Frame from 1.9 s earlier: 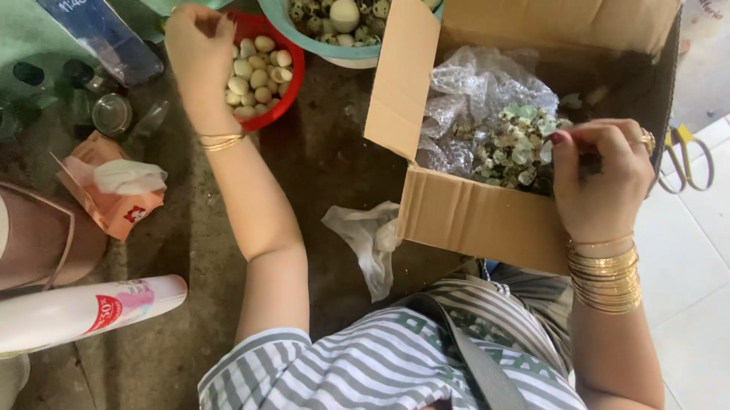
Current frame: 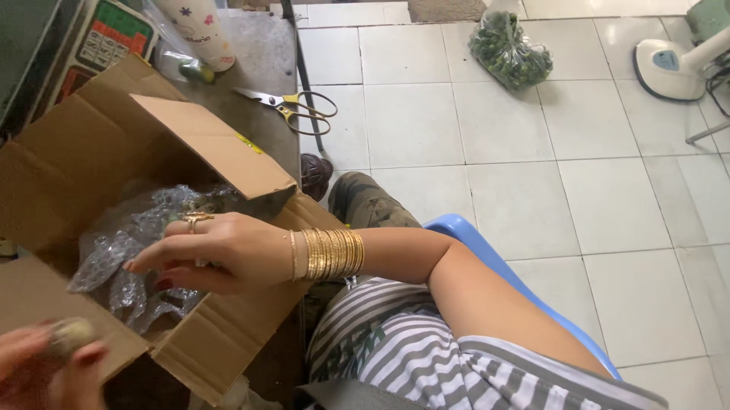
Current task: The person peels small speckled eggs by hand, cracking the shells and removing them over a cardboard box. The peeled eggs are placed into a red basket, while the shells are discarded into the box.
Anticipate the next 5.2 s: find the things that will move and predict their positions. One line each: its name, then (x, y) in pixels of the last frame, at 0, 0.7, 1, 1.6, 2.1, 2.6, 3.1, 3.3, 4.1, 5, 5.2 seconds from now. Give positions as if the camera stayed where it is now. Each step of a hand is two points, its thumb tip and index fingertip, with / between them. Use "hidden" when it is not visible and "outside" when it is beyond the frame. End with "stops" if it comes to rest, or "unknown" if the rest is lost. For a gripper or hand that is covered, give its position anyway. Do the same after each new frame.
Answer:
small speckled quail egg: (72, 335) (157, 254) (146, 252) (163, 260) (167, 251) (156, 265) (159, 256) (151, 261) stops
left hand: (101, 356)/(51, 331) (171, 269)/(147, 244) (155, 268)/(128, 248) (176, 272)/(154, 256) (167, 274)/(141, 250) (173, 277)/(146, 253) (166, 275)/(136, 254) (165, 271)/(137, 257) (171, 262)/(133, 262) (172, 262)/(132, 260) (173, 266)/(136, 257)
right hand: (173, 276)/(136, 266) (167, 252)/(155, 243) (171, 253)/(149, 237) (174, 256)/(164, 245) (185, 221)/(186, 219) (168, 252)/(153, 257) (174, 229)/(189, 223) (170, 245)/(156, 250) (155, 254)/(143, 251) (159, 249)/(136, 252) (166, 241)/(146, 246)

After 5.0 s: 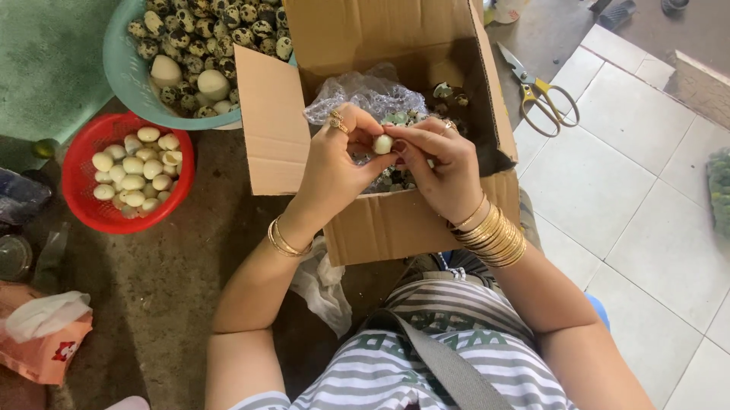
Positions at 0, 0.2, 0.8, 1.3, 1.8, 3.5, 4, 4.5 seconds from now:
small speckled quail egg: (383, 145) (387, 144) (387, 137) (397, 140) (390, 149) (114, 147) hidden hidden
left hand: (397, 155)/(378, 132) (398, 159)/(384, 131) (393, 156)/(391, 121) (395, 158)/(375, 81) (391, 153)/(397, 100) (99, 145)/(109, 135) unknown
right hand: (402, 139)/(390, 129) (410, 137)/(396, 129) (423, 111)/(418, 111) (419, 124)/(407, 122) (437, 109)/(423, 114) (433, 119)/(428, 114) (426, 126)/(424, 118) (424, 128)/(422, 123)

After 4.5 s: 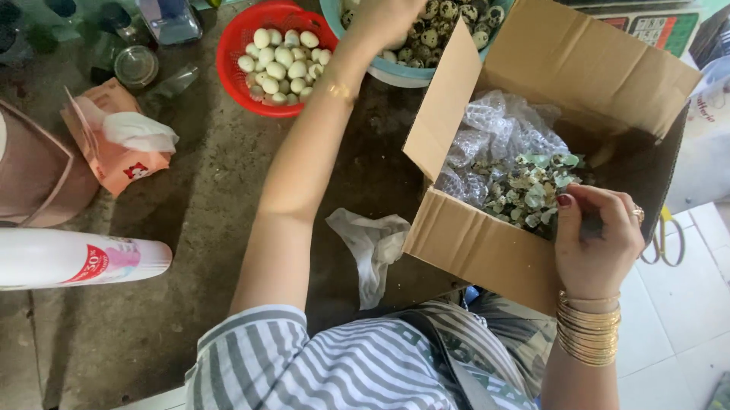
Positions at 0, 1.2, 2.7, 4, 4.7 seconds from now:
small speckled quail egg: hidden (584, 188) (581, 195) (575, 195) (573, 199)
right hand: (571, 196)/(573, 190) (599, 203)/(597, 196) (623, 192)/(601, 191) (621, 185)/(601, 194) (622, 192)/(602, 193)

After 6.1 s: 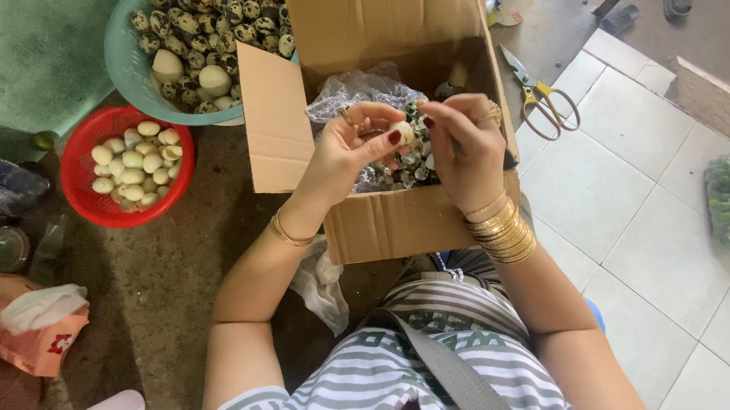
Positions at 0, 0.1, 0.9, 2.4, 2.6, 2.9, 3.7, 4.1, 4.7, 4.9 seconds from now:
small speckled quail egg: hidden hidden hidden hidden hidden (159, 94) (391, 127) (401, 141) (397, 134) (399, 134)
left hand: (397, 136)/(401, 117) (395, 131)/(397, 114) (396, 140)/(397, 101) unknown
right hand: (436, 116)/(421, 110) (425, 129)/(408, 119) (449, 114)/(433, 113) (430, 131)/(431, 129) (431, 134)/(431, 133) (426, 135)/(427, 138) (410, 130)/(405, 125) (426, 124)/(418, 131) (412, 124)/(401, 117) (419, 118)/(405, 118)

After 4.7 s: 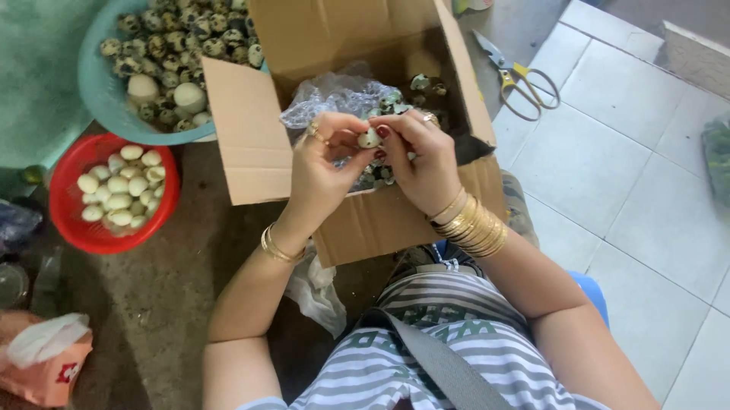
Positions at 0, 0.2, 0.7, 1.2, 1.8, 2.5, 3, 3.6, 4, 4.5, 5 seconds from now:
small speckled quail egg: (370, 138) (371, 138) (359, 134) (365, 139) (359, 121) (368, 135) (376, 143) (356, 128) stops
left hand: (378, 149)/(365, 124) (380, 151)/(369, 127) (369, 144)/(349, 124) (375, 152)/(356, 131) (358, 133)/(355, 107) (370, 148)/(367, 120) (364, 157)/(367, 108) (352, 129)/(351, 116) (355, 131)/(355, 118) (354, 132)/(358, 114) (347, 122)/(361, 113)
right hand: (382, 127)/(371, 121) (389, 120)/(376, 121) (374, 134)/(366, 118) (388, 122)/(374, 124) (375, 130)/(370, 120) (391, 123)/(385, 127) (398, 101)/(394, 99) (365, 134)/(364, 114) (380, 126)/(367, 118) (394, 106)/(383, 117) (371, 129)/(358, 114)

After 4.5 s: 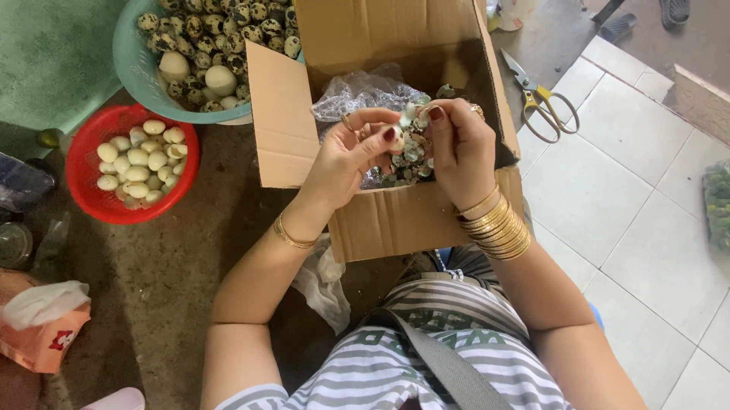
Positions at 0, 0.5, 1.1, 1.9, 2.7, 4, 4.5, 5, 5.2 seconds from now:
small speckled quail egg: (394, 138) (394, 132) (399, 142) (392, 136) (82, 136) hidden hidden hidden hidden
small speckled quail egg: hidden hidden hidden hidden hidden (172, 86) (399, 134) (396, 150) (399, 142)
left hand: (389, 133)/(393, 116) (382, 123)/(396, 116) (391, 138)/(400, 128) (387, 133)/(389, 111) (98, 125)/(102, 124) (197, 99)/(183, 79) (393, 137)/(393, 124) (394, 154)/(394, 130) (395, 148)/(397, 124)
right hand: (436, 112)/(422, 121) (409, 131)/(399, 116) (441, 111)/(433, 112) (432, 120)/(420, 116) (418, 144)/(416, 131) (414, 154)/(409, 151) (418, 140)/(408, 133) (428, 130)/(422, 132) (421, 133)/(420, 133)

